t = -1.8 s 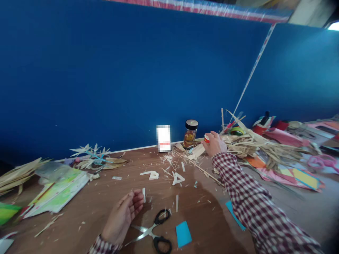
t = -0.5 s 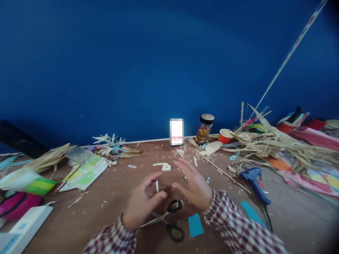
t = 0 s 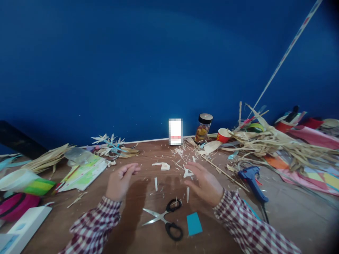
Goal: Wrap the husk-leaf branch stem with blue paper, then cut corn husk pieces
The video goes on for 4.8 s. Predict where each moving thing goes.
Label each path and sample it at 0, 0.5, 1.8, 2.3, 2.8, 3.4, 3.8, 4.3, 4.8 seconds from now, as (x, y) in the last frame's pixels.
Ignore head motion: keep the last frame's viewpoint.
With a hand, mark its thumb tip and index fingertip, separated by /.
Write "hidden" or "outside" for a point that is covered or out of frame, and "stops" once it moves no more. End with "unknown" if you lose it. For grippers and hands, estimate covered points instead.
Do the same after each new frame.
black-handled scissors: (161, 217) (161, 217) (159, 216) (182, 166) (189, 167) (174, 167) (174, 167) (174, 164) (179, 174)
narrow corn husk strip: (156, 184) (156, 184) (156, 184) (159, 181) (169, 175) (170, 176) (164, 178) stops
left hand: (136, 166)/(138, 165) (144, 165)/(148, 158) (154, 178)/(155, 180) (160, 182)/(158, 184) (171, 174)/(169, 174) (173, 179)/(172, 179) (169, 176)/(168, 177) stops
right hand: (188, 180)/(184, 166) (185, 194)/(180, 180) (169, 214)/(169, 213) (189, 177)/(188, 175) (190, 172)/(190, 170) (190, 170)/(190, 168) (188, 157)/(186, 153) (172, 173)/(175, 169) (178, 174)/(178, 169)

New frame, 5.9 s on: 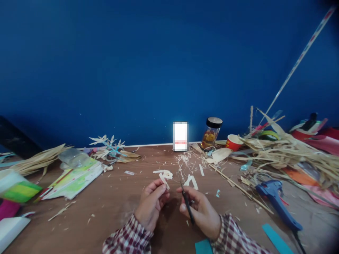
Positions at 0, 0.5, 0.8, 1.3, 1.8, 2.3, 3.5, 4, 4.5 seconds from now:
black-handled scissors: (184, 193) (175, 197) stops
right hand: (180, 206)/(178, 192) (176, 218)/(171, 209) (176, 218)/(170, 209) (175, 218)/(170, 210) (176, 219)/(170, 209) (175, 219)/(170, 210) (175, 219)/(170, 209) (174, 217)/(171, 211) (175, 215)/(171, 210)

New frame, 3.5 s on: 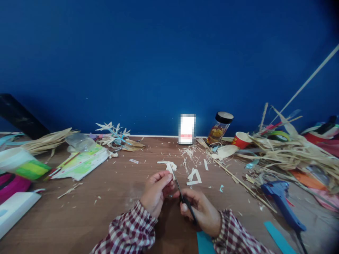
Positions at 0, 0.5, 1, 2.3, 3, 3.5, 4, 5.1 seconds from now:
left hand: (174, 175)/(171, 174) (174, 175)/(171, 175) (173, 174)/(170, 174) (173, 174)/(170, 175) (171, 172)/(170, 176) (176, 176)/(174, 180) stops

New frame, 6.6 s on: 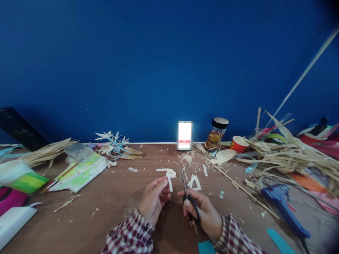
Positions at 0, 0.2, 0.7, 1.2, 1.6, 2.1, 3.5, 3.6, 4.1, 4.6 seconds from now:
black-handled scissors: (186, 192) (186, 191) (212, 170) (220, 167) (221, 166) (222, 169) (218, 170) (219, 170) (219, 169) (208, 180)
narrow corn husk strip: (170, 183) (169, 181) (149, 174) stops
pale corn husk piece: (171, 174) (171, 174) (171, 174) (171, 174) (171, 174) (171, 174) (171, 174) (171, 174) (177, 171) (183, 169)
left hand: (170, 181)/(168, 179) (172, 183)/(168, 180) (150, 174)/(152, 171) (212, 204)/(203, 176) (188, 171)/(186, 173) (164, 150)/(165, 144) (169, 144)/(168, 144) (181, 154)/(177, 148) (194, 178)/(193, 178) (187, 172)/(186, 171)
right hand: (185, 200)/(179, 196) (185, 201)/(179, 196) (207, 175)/(207, 169) (224, 169)/(213, 165) (224, 167)/(212, 165) (216, 173)/(215, 165) (212, 174)/(210, 167) (213, 174)/(211, 167) (213, 174)/(210, 167) (202, 182)/(199, 172)

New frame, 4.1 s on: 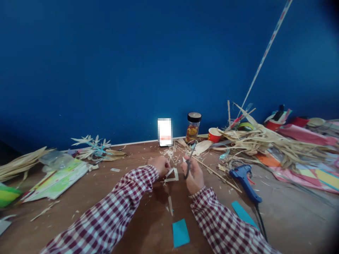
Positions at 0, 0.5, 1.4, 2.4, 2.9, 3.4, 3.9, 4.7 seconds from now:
black-handled scissors: (190, 159) (179, 169) (167, 174) (163, 179) stops
left hand: (171, 170)/(171, 170) (161, 165)/(161, 164) (155, 165)/(153, 162) (156, 167)/(154, 163) stops
right hand: (184, 164)/(184, 158) (173, 172)/(172, 164) (163, 182)/(162, 177) (160, 188)/(159, 184) stops

